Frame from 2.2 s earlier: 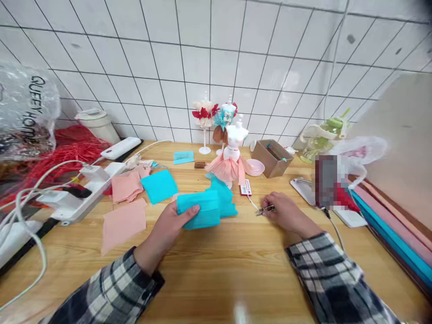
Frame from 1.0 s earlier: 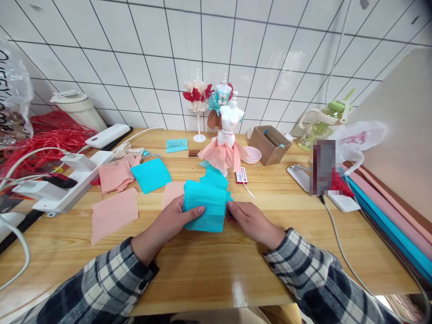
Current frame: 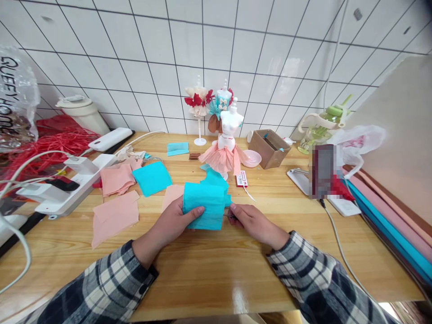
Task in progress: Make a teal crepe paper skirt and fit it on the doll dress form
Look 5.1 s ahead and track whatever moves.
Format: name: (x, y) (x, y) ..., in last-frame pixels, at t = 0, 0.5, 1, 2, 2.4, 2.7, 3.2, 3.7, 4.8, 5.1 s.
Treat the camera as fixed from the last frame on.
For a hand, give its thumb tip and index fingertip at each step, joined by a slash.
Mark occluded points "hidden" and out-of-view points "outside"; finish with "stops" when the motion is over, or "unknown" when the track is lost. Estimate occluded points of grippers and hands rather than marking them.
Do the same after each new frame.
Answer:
left hand: (207, 208)/(206, 202) (209, 213)/(210, 201) (210, 214)/(209, 204) (210, 220)/(206, 196) (210, 221)/(207, 197) (210, 223)/(208, 197) (212, 223)/(208, 196) (213, 224)/(209, 197) (216, 225)/(213, 204) (217, 225)/(213, 206)

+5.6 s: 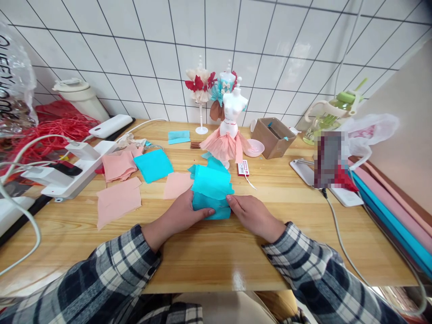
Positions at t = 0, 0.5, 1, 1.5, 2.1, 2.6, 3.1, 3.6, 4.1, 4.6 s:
black-handled metal thread snips: hidden hidden hidden (233, 209) (231, 208) (227, 209) (226, 210) (226, 211) (222, 210) hidden
left hand: (216, 210)/(210, 195) (217, 210)/(210, 192) (216, 210)/(209, 191) (216, 209)/(209, 182) (216, 208)/(208, 180) (218, 212)/(212, 187) (221, 213)/(212, 187) (219, 210)/(213, 189) (222, 215)/(215, 196) (218, 211)/(215, 198)

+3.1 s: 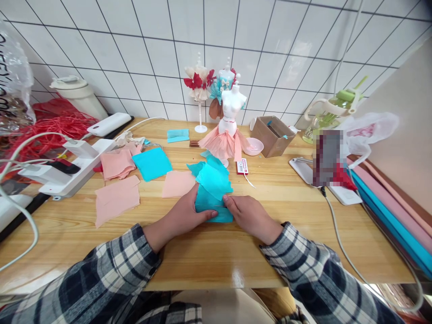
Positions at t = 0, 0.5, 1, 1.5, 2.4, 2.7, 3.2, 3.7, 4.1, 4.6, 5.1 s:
left hand: (219, 211)/(211, 186) (218, 209)/(212, 187) (220, 213)/(213, 195) (217, 209)/(213, 196) (216, 209)/(211, 200) (215, 212)/(205, 205) (217, 215)/(208, 207) (218, 217)/(217, 202) (219, 220)/(212, 207) (218, 218)/(215, 205) (217, 219)/(212, 209)
right hand: (223, 197)/(228, 213) (224, 198)/(227, 215) (220, 200)/(227, 216) (222, 198)/(227, 215) (222, 199)/(227, 216) (220, 200)/(225, 216) (218, 202)/(224, 218) stops

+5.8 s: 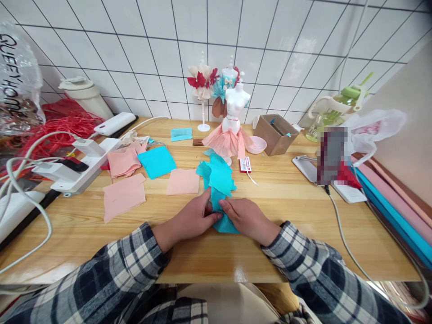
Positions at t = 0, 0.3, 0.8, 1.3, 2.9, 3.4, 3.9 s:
black-handled metal thread snips: hidden hidden (237, 194) (241, 192) hidden (234, 198) (245, 194)
stack of teal crepe paper: (221, 190) (221, 190) (207, 172) stops
narrow teal crepe paper strip: hidden hidden (182, 182) (189, 185) (182, 186) (191, 193) (284, 159)
left hand: (220, 215)/(216, 207) (222, 218)/(215, 209) (180, 176)/(178, 160) (190, 178)/(193, 171) (188, 180)/(193, 177) (185, 201)/(193, 192) (213, 224)/(214, 207)
right hand: (219, 202)/(225, 215) (218, 204)/(225, 216) (240, 187)/(242, 198) (244, 182)/(244, 192) unknown

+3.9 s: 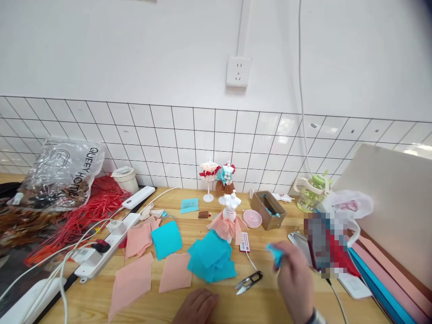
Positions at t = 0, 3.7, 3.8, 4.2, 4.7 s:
left hand: outside/(219, 300) (200, 319)/(213, 295) (200, 319)/(212, 295) (198, 321)/(212, 296) outside/(228, 305)
right hand: (279, 251)/(268, 242) outside outside outside outside/(268, 321)

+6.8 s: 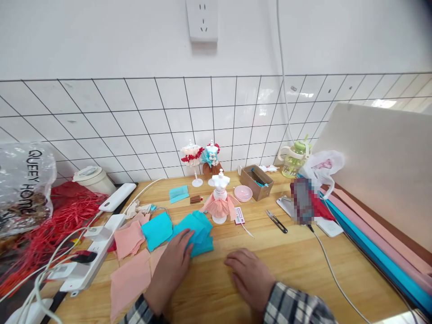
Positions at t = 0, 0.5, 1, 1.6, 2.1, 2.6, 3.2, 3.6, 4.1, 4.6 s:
stack of teal crepe paper: (193, 231) (177, 217) (175, 214) (171, 216) stops
teal crepe paper sheet: hidden (200, 257) (201, 246) (216, 259) (219, 267) (216, 261) (214, 241) (218, 252) stops
left hand: (195, 244)/(197, 233) (181, 229)/(183, 221) (189, 232)/(191, 224) (207, 262)/(213, 245) (215, 271)/(205, 236) (212, 264)/(210, 239) (204, 241)/(204, 241) (213, 257)/(213, 242) (210, 251)/(207, 240) (217, 283)/(216, 270)
right hand: (233, 272)/(222, 263) (210, 268)/(209, 265) (214, 266)/(210, 263) (224, 266)/(222, 249) (228, 245)/(231, 231) unknown

